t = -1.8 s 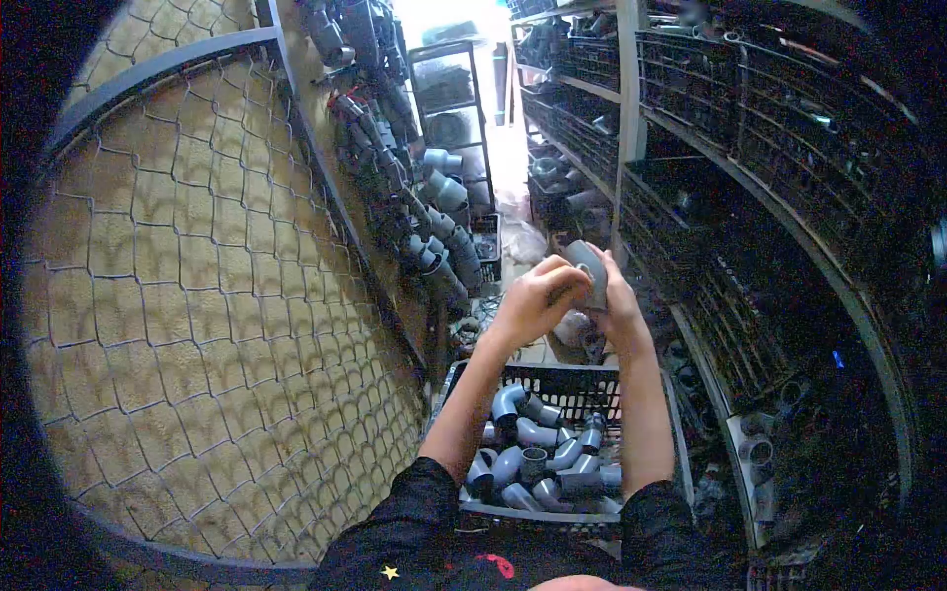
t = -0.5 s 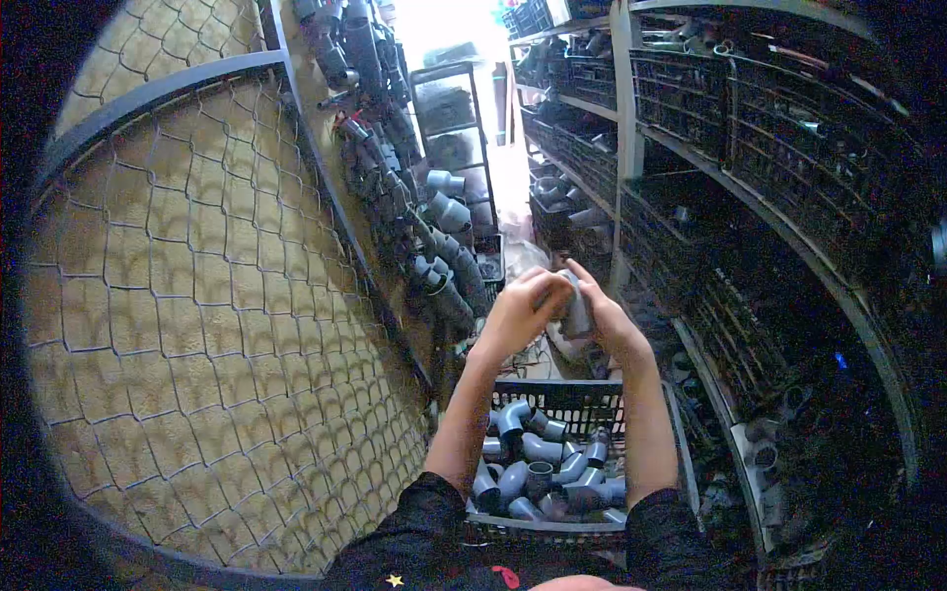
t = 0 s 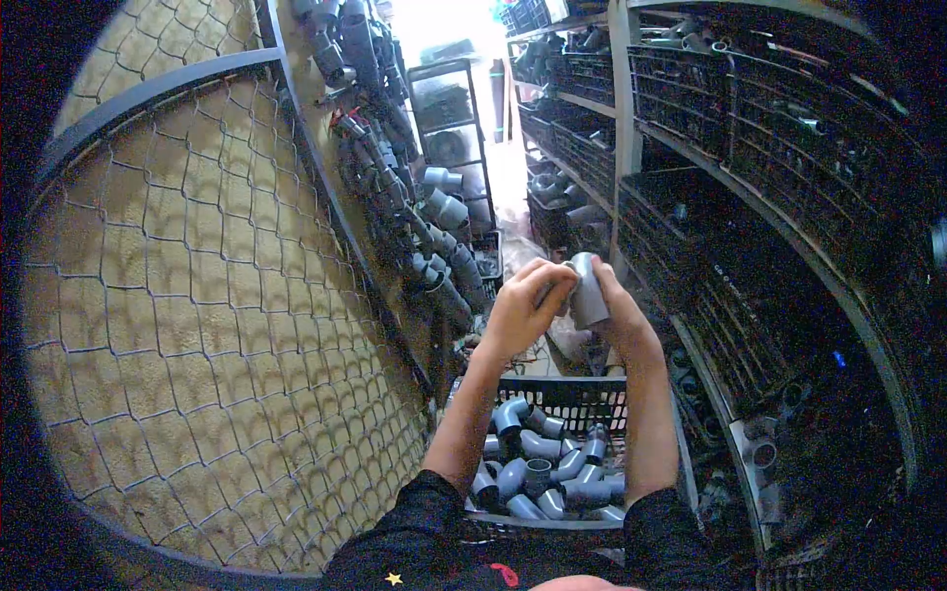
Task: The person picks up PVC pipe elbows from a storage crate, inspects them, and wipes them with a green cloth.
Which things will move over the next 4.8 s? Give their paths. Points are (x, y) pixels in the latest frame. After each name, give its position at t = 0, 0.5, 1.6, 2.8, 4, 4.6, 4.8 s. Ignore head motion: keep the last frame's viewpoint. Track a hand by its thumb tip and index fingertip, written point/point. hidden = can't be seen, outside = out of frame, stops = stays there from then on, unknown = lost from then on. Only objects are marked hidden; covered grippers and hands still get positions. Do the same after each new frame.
small green cloth: (556, 285) (547, 271) (564, 300) (582, 284) (547, 281) (553, 296) (538, 283)
left hand: (568, 284)/(568, 275) (560, 274)/(559, 263) (578, 308)/(583, 297) (589, 291)/(597, 279) (569, 281)/(570, 271) (566, 292)/(569, 283) (553, 277)/(555, 267)
right hand: (596, 262)/(575, 266) (595, 257)/(561, 277) (606, 255)/(590, 270) (620, 245)/(592, 257) (598, 265)/(560, 288) (594, 257)/(575, 274) (577, 271)/(565, 287)

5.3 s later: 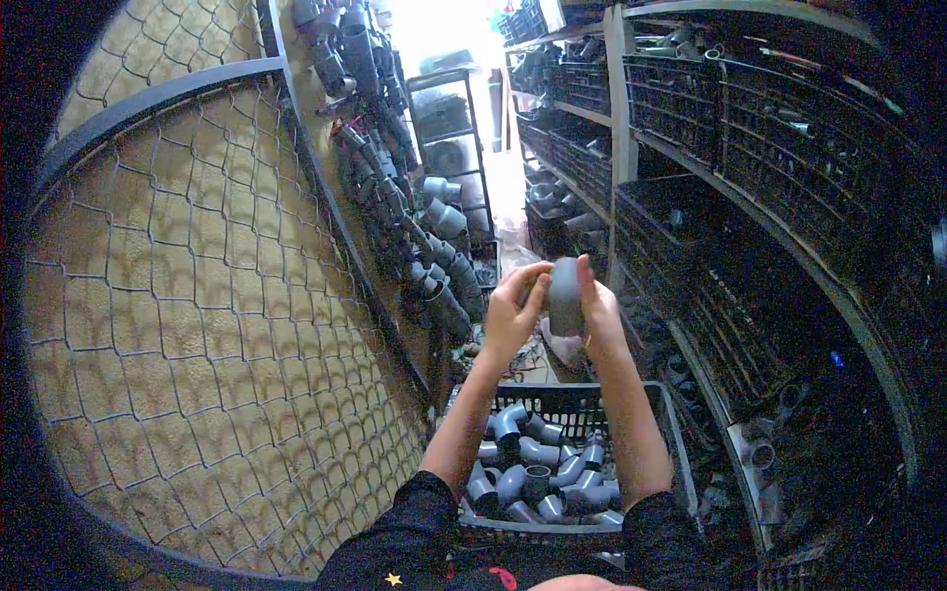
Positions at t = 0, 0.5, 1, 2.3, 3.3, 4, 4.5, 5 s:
grey PVC pipe elbow: (565, 295) (583, 283) (583, 285) (575, 301) (572, 309) (587, 304) (579, 310) (593, 294)
small green cloth: (530, 291) (553, 289) (573, 307) (550, 284) (550, 282) (567, 302) (550, 291) (564, 305)
left hand: (548, 281)/(549, 269) (567, 294)/(570, 275) (581, 312)/(586, 298) (558, 298)/(564, 280) (554, 294)/(561, 278) (572, 311)/(580, 298) (557, 295)/(563, 282) (574, 309)/(583, 296)
right hand: (587, 256)/(560, 279) (608, 256)/(578, 268) (599, 259)/(573, 271) (577, 267)/(565, 294) (590, 268)/(560, 281) (597, 261)/(575, 283) (590, 263)/(565, 289) (615, 254)/(590, 274)

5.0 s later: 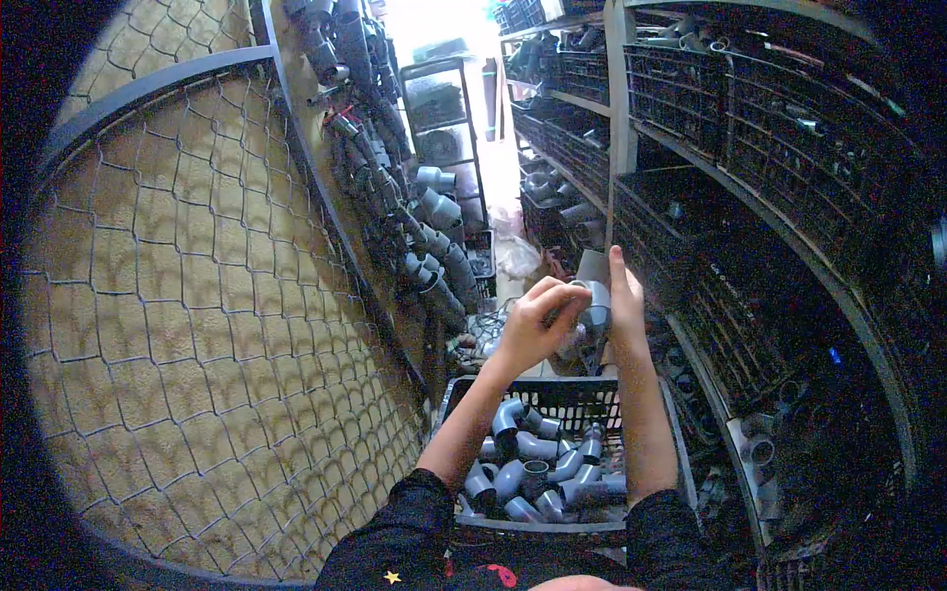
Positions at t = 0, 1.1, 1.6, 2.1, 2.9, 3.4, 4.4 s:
small green cloth: (565, 300) (560, 294) (544, 287) (553, 297) (548, 291) (575, 304) (572, 307)
left hand: (576, 304)/(585, 291) (572, 299)/(577, 287) (554, 288)/(558, 277) (566, 297)/(572, 288) (561, 291)/(552, 276) (583, 306)/(582, 294) (582, 318)/(583, 304)
right hand: (618, 247)/(591, 267) (612, 255)/(584, 276) (598, 253)/(566, 278) (605, 256)/(568, 277) (601, 249)/(569, 268) (632, 254)/(594, 263) (580, 269)/(609, 260)

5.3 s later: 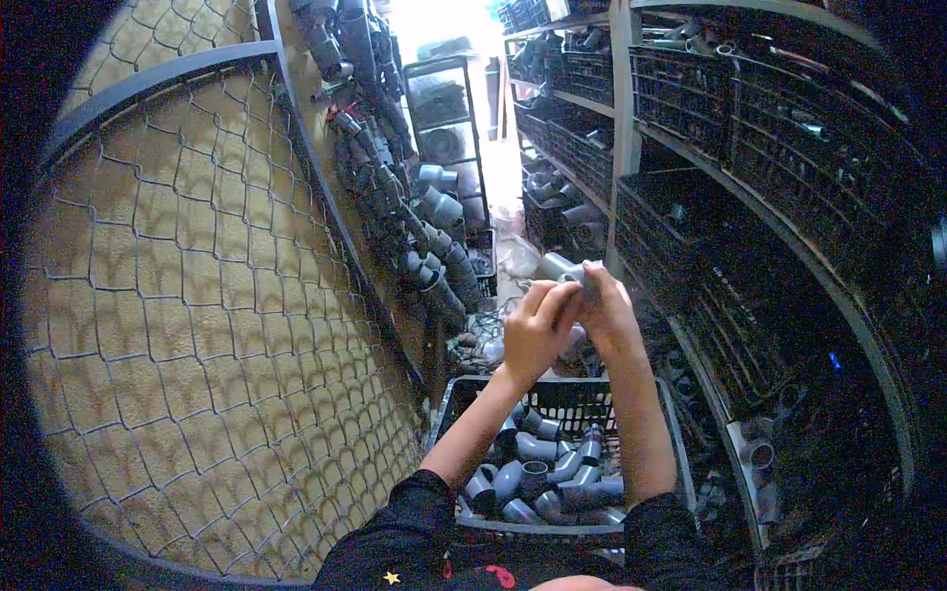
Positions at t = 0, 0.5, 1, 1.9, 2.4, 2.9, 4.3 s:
grey PVC pipe elbow: (567, 275) (558, 281) (558, 287) (572, 294) stops
small green cloth: (565, 291) (533, 281) (545, 291) (538, 295) (553, 293) (558, 294) (544, 295)
left hand: (576, 301)/(574, 287) (544, 284)/(540, 272) (558, 295)/(557, 283) (551, 290)/(549, 279) (565, 293)/(565, 281) (567, 294)/(564, 284) (557, 293)/(552, 281)
right hand: (588, 266)/(584, 268) (581, 266)/(565, 273) (573, 266)/(565, 282) (585, 255)/(559, 276) (589, 257)/(562, 273) (587, 258)/(591, 267) (606, 252)/(569, 275)

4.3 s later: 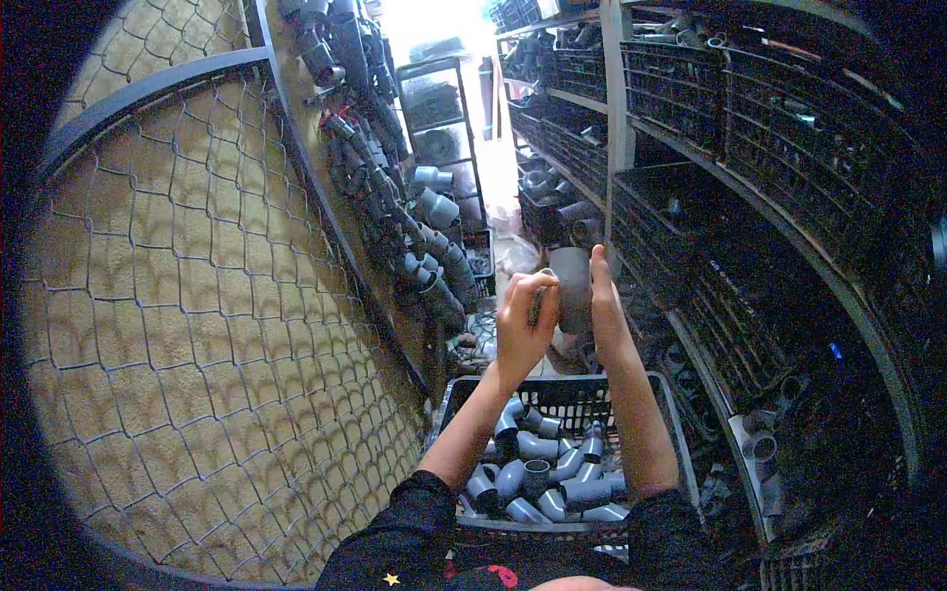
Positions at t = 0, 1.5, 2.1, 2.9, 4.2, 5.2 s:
grey PVC pipe elbow: (573, 288) (580, 289) (568, 311) (624, 269) (772, 477) (771, 481)
small green cloth: (540, 293) (554, 305) (545, 309) (539, 319) (569, 458) (570, 459)
left hand: (553, 291)/(547, 279) (565, 305)/(551, 297) (563, 299)/(551, 286) (543, 321)/(535, 291) (575, 459)/(595, 445) (573, 462)/(595, 446)
right hand: (600, 248)/(565, 272) (614, 256)/(579, 266) (581, 265)/(568, 281) (602, 264)/(601, 253) (770, 476)/(784, 476) (770, 479)/(791, 475)

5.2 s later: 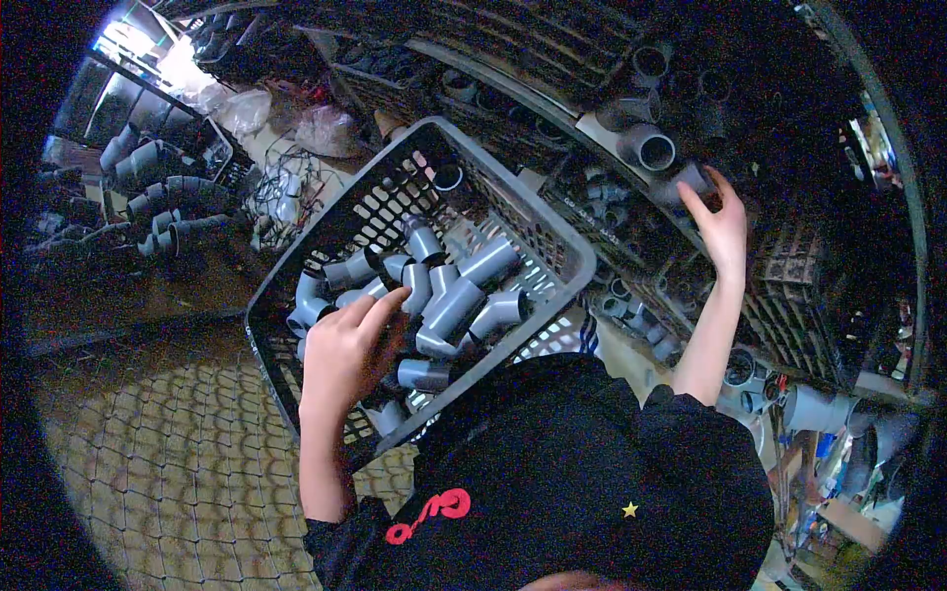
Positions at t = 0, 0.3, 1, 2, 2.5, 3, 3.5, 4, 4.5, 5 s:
grey PVC pipe elbow: (685, 186) (697, 186) (701, 189) (688, 191) (688, 191) (688, 191) (698, 191) (766, 175) hidden hidden
small green cloth: (389, 331) (390, 331) (391, 332) (376, 309) (319, 294) (332, 299) (335, 302) (320, 302) (324, 304) (328, 300)
left hand: (397, 326)/(404, 290) (396, 324)/(403, 291) (401, 323)/(406, 294) (379, 312)/(380, 277) (339, 302)/(309, 268) (349, 302)/(332, 262) (347, 308)/(339, 259) (333, 303)/(322, 262) (339, 302)/(327, 260) (339, 308)/(329, 261)
right hand: (682, 185)/(706, 169) (684, 186)/(712, 165) (686, 181)/(724, 170) (693, 266)/(748, 229) (390, 258)/(406, 235) (389, 259)/(414, 229) (704, 191)/(730, 181) (793, 190)/(797, 193) (768, 162)/(775, 159) (786, 165)/(779, 166)

